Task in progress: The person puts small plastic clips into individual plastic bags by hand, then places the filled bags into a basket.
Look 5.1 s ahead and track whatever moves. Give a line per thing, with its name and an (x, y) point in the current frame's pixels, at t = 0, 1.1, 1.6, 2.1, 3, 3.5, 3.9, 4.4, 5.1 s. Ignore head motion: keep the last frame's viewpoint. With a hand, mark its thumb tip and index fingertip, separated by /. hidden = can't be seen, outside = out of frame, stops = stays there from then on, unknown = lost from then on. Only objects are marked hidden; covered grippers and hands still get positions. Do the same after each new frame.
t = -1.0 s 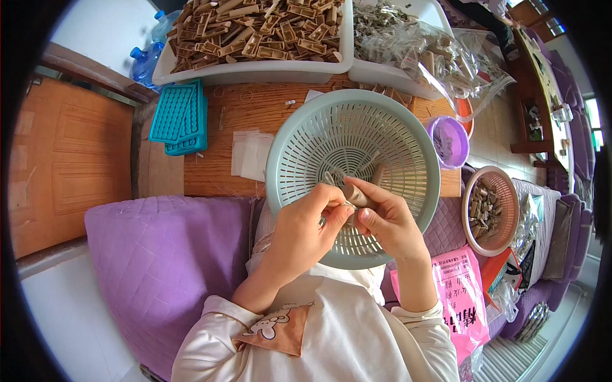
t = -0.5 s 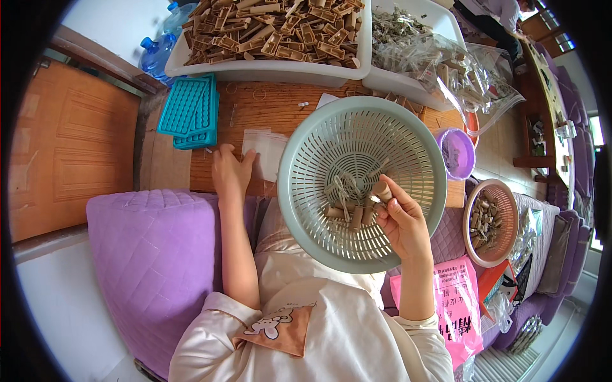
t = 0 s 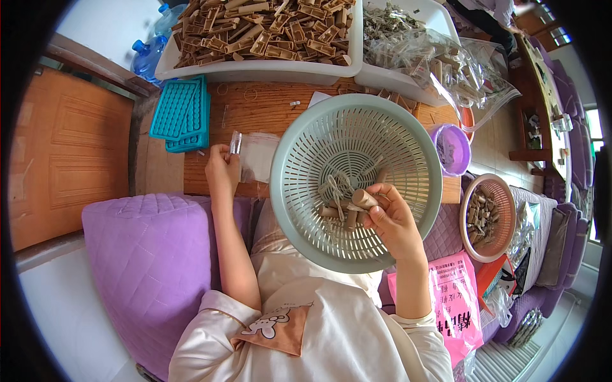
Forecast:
tan plastic clip: (364, 200) (362, 206) (362, 203) (369, 192) (336, 200) (341, 215) (337, 223) (349, 215) (360, 216)
small clear plastic bag: (249, 153) (255, 146) (255, 144) (259, 150) (318, 201) (340, 216) (345, 210) (351, 205) (363, 214)
left hand: (233, 154)/(230, 154) (243, 150)/(236, 155) (240, 142)/(252, 147) (248, 156)/(241, 143) (319, 221)/(306, 186) (344, 230)/(335, 200) (339, 213)/(332, 178) (348, 209)/(335, 173) (266, 174)/(261, 162)
right hand: (372, 205)/(365, 190) (368, 209)/(364, 198) (368, 209)/(361, 192) (375, 202)/(375, 186) (349, 204)/(350, 191) (354, 217)/(353, 199) (335, 239)/(340, 195) (356, 200)/(350, 184) (372, 214)/(365, 199)

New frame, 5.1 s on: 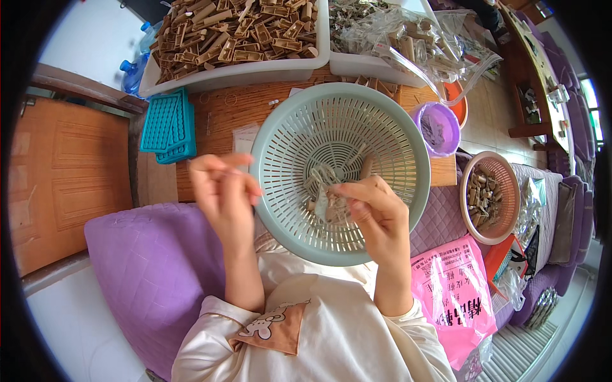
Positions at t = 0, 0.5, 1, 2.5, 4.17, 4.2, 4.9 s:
tan plastic clip: (337, 205) (367, 234) (458, 108) hidden hidden hidden hidden
small clear plastic bag: (335, 202) (367, 228) (459, 108) hidden hidden hidden hidden
tan plastic clip: (366, 168) (366, 168) (366, 168) (352, 157) (401, 160) (402, 163) (356, 193)
small clear plastic bag: hidden hidden (246, 145) (254, 201) (338, 196) (337, 192) (330, 199)
left hand: (241, 172)/(234, 161) (345, 211)/(351, 198) (310, 193)/(310, 174) (266, 195)/(265, 160) (332, 215)/(324, 187) (329, 212)/(320, 184) (333, 224)/(323, 187)
right hand: (350, 203)/(339, 187) (389, 190)/(379, 205) (472, 95)/(477, 109) (363, 178)/(357, 151) (404, 175)/(397, 150) (407, 177)/(400, 152) (366, 196)/(362, 181)

